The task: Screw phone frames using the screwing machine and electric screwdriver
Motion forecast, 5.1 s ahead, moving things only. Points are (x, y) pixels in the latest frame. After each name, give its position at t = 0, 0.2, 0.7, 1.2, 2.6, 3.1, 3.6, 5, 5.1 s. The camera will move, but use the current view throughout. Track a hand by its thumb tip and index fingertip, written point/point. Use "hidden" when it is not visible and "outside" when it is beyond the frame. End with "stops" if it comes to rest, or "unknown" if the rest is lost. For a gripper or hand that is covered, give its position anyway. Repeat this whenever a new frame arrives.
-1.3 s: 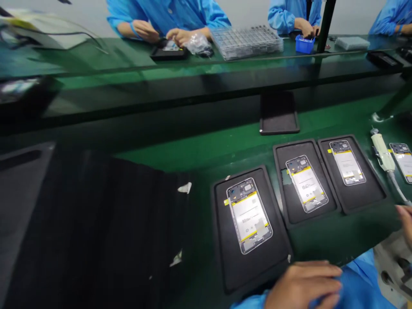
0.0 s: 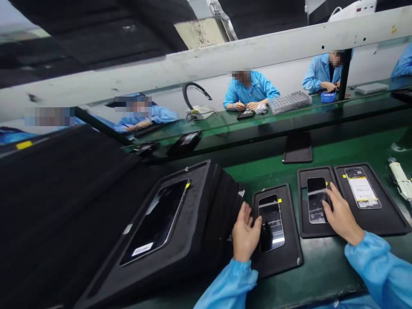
phone frame with white battery and yellow tab: (271, 222) (270, 222) (272, 205) (313, 192) hidden hidden hidden hidden hidden
phone frame with white battery and yellow tab: outside outside outside outside outside outside outside (379, 207) (375, 206)
black foam tray: (276, 231) (275, 231) (280, 216) (317, 200) hidden hidden hidden hidden hidden
black foam tray: (319, 202) (319, 202) (319, 202) (316, 226) hidden hidden hidden hidden hidden
black foam tray: (298, 148) (298, 148) (298, 148) (298, 148) (285, 148) (303, 175) (327, 210) (325, 206) (325, 206)
left hand: (259, 217)/(246, 204) (255, 231)/(247, 232) (260, 216)/(255, 220) (303, 199)/(300, 203) (283, 175)/(285, 171) unknown
right hand: (325, 203)/(323, 192) (323, 233)/(316, 222) (333, 218)/(326, 207) (335, 205)/(335, 195) (317, 228)/(320, 204) outside outside (394, 208)/(390, 206) (389, 207)/(385, 206)

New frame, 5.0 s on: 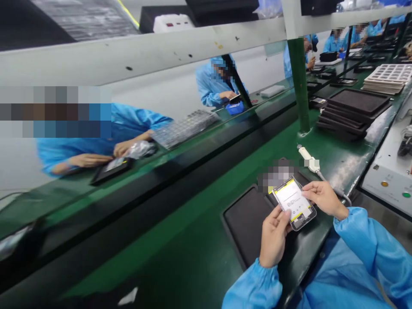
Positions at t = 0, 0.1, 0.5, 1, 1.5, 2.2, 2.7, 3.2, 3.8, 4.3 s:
phone frame with white battery and yellow tab: (293, 200) (290, 201) (284, 204) (279, 207) (271, 209) (262, 225) (256, 227) stops
white corded electric screwdriver: (309, 160) (309, 160) (309, 160) (309, 160) (309, 160) (308, 159) (312, 157) (301, 169) (273, 196) (247, 210)
left hand: (292, 208)/(290, 198) (291, 210)/(290, 200) (286, 212)/(285, 202) (280, 215)/(280, 204) (273, 220)/(275, 209) (260, 231)/(263, 222) (249, 247)/(249, 236) (247, 259)/(250, 245) (250, 260)/(258, 239) (245, 228)/(223, 204)
right hand: (300, 195)/(302, 192) (297, 197)/(300, 194) (292, 197)/(295, 196) (286, 199)/(289, 198) (280, 203)/(284, 202) (310, 170)/(305, 167) (310, 154)/(300, 159) unknown

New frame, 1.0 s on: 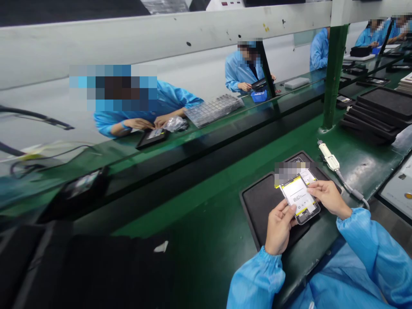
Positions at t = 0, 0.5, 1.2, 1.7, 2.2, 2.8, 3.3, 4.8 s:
phone frame with white battery and yellow tab: (298, 197) (289, 197) (278, 211) (271, 212) stops
white corded electric screwdriver: (329, 156) (329, 156) (329, 156) (331, 155) (321, 164) (296, 184) (271, 193) (345, 169)
left hand: (298, 204)/(297, 195) (291, 208)/(291, 198) (277, 216)/(278, 209) (264, 228)/(264, 219) (260, 239)/(264, 227) (264, 240)/(274, 222) (270, 209)/(253, 183) (274, 249)/(275, 256)
right hand: (305, 191)/(306, 191) (299, 194)/(300, 193) (329, 167)/(324, 163) (329, 152)/(318, 155) unknown

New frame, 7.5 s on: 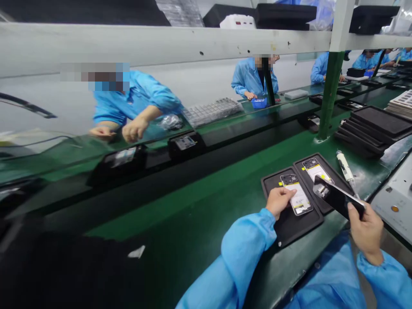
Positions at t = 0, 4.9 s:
phone frame with white battery and yellow tab: (295, 194) outside
right hand: (349, 205)/(349, 201) outside

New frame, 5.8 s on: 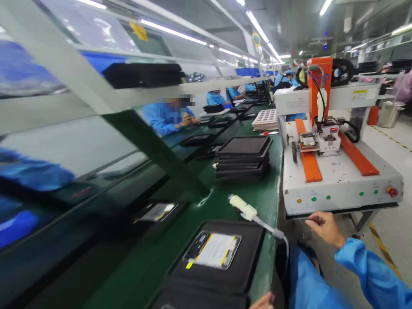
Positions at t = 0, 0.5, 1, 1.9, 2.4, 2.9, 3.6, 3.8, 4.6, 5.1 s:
black foam tray: (193, 300) (193, 300) (193, 300) (193, 300) (193, 300) (193, 300) (193, 300) (193, 300) (193, 300) outside
right hand: (308, 218)/(309, 221) outside outside unknown

